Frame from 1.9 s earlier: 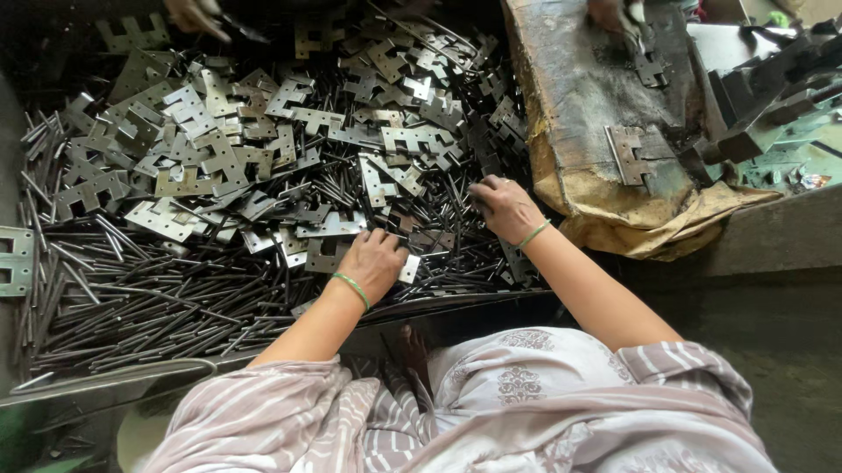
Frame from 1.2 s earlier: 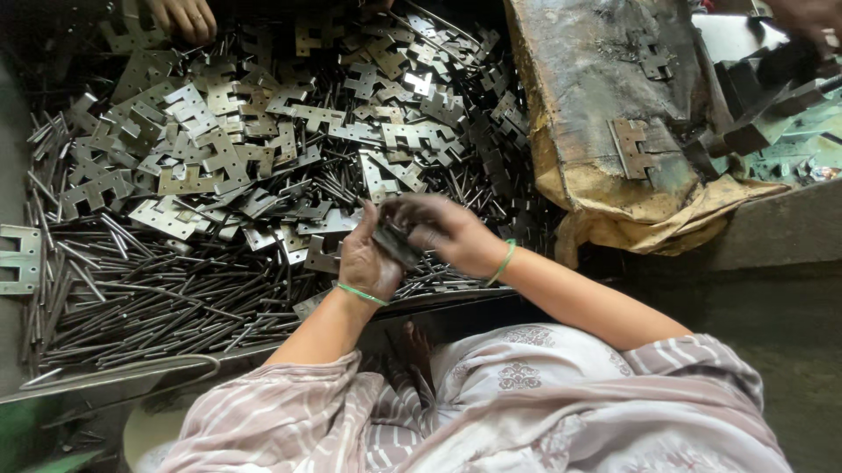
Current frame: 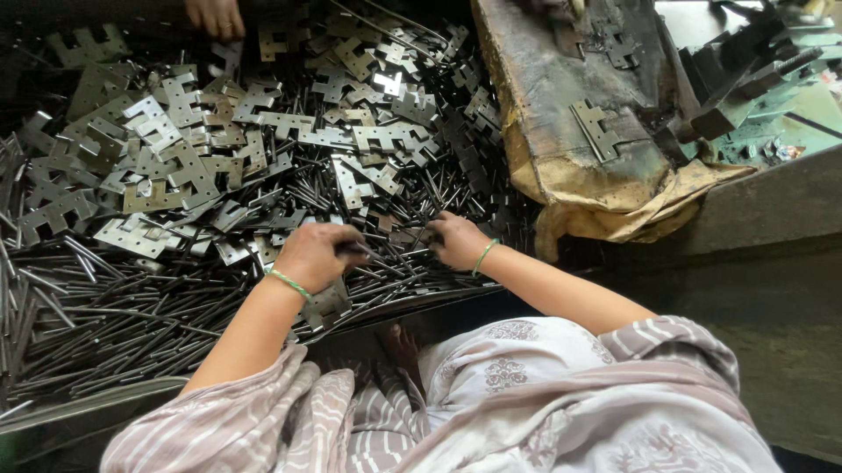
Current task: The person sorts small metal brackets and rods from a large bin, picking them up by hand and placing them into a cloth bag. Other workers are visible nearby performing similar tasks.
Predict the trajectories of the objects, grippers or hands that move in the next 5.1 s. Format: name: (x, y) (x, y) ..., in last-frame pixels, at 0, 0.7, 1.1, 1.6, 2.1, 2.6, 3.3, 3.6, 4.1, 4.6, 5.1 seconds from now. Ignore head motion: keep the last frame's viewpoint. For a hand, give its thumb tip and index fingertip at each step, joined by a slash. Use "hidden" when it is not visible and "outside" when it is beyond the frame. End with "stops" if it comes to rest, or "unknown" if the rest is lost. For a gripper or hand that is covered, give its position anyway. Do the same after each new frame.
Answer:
notched steel hinge plate with pin: hidden (390, 269) (388, 281) (307, 239) (431, 171) (502, 155) (606, 132) stops
grey steel hinge plate: hidden hidden (433, 231) (424, 195) (444, 177) (513, 158) (616, 130) stops
shiny steel hinge plate: hidden hidden hidden hidden hidden (323, 283) (358, 235) (348, 239) (350, 245) (502, 120) (629, 117)
grey steel hinge plate: hidden hidden hidden hidden hidden hidden hidden (465, 183) (359, 230) (511, 126) (638, 119)
left hand: (366, 259)/(363, 243) (383, 271)/(389, 260) (378, 288)/(390, 278) (323, 216)/(330, 199) (367, 280)/(360, 244) (313, 300)/(317, 286) (354, 233)/(361, 219) (341, 236)/(346, 227) (317, 209)/(347, 204) (343, 295)/(361, 270) (333, 268)/(332, 262)
right hand: (431, 245)/(428, 226) (451, 203)/(454, 193) (445, 227)/(435, 220) (437, 209)/(432, 187) (464, 181)/(452, 155) (572, 150)/(577, 128) (421, 237)/(414, 228) (477, 167)/(466, 155) (383, 236)/(366, 189) (510, 148)/(504, 129) (637, 131)/(640, 100)

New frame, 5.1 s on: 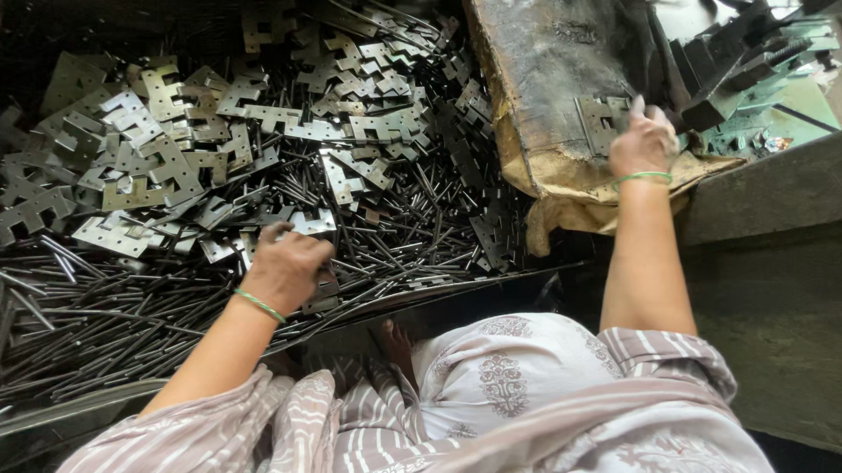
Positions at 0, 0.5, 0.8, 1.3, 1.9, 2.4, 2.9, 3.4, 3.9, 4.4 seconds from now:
shiny steel hinge plate: (624, 116) (645, 142) stops
grey steel hinge plate: (633, 118) (653, 145) stops
notched steel hinge plate: (305, 252) (296, 197) (373, 265) (300, 237) (337, 215) (534, 70) (586, 112) (586, 112) hidden hidden
grey steel hinge plate: hidden (488, 235) (495, 232) (459, 207) (372, 222) (542, 76) (599, 114) (599, 114) hidden hidden
dark notched hinge plate: hidden hidden hidden hidden hidden hidden hidden (322, 279) (281, 274) (250, 269)
left hand: (324, 267)/(323, 261) (331, 220)/(333, 213) (362, 266)/(367, 262) (320, 216)/(326, 207) (341, 218)/(365, 206) (318, 273)/(323, 244) (314, 278)/(320, 250) (328, 306)/(301, 244) (292, 294)/(287, 267) (274, 269)/(260, 260)
right hand: (632, 130)/(636, 99) (495, 227)/(500, 222) (508, 213)/(505, 213) (474, 194)/(466, 162) (391, 241)/(366, 206) (543, 111)/(551, 68) (463, 179)/(459, 162) (459, 178)/(477, 152) (470, 179)/(484, 158) (462, 179)/(464, 166)

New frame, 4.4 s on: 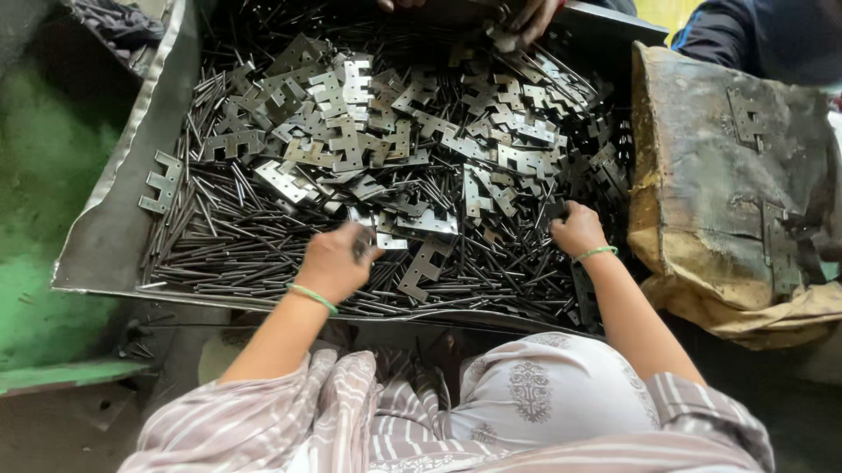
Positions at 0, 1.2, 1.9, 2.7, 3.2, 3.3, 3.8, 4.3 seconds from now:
dark notched hinge plate: (360, 243) (431, 234) (707, 157) (702, 157) (702, 157) hidden hidden hidden
dark steel hinge plate: (558, 214) (449, 212) (717, 161) (712, 159) (712, 159) hidden hidden hidden
notched steel hinge plate with pin: hidden hidden (415, 264) (398, 278) (399, 277) (393, 278) (378, 260) (413, 258)
dark steel hinge plate: hidden hidden hidden hidden hidden (564, 237) (519, 225) (475, 221)
left hand: (376, 249)/(365, 238) (438, 252)/(438, 231) (391, 272)/(404, 254) (378, 276)/(389, 269) (379, 277)/(388, 269) (371, 274)/(379, 267) (397, 259)/(402, 251) (424, 253)/(437, 228)
right hand: (556, 219)/(561, 209) (466, 240)/(454, 208) (687, 168)/(712, 131) (576, 278)/(593, 243) (587, 250)/(588, 245) (581, 250)/(578, 237) (511, 245)/(521, 203) (473, 250)/(471, 203)

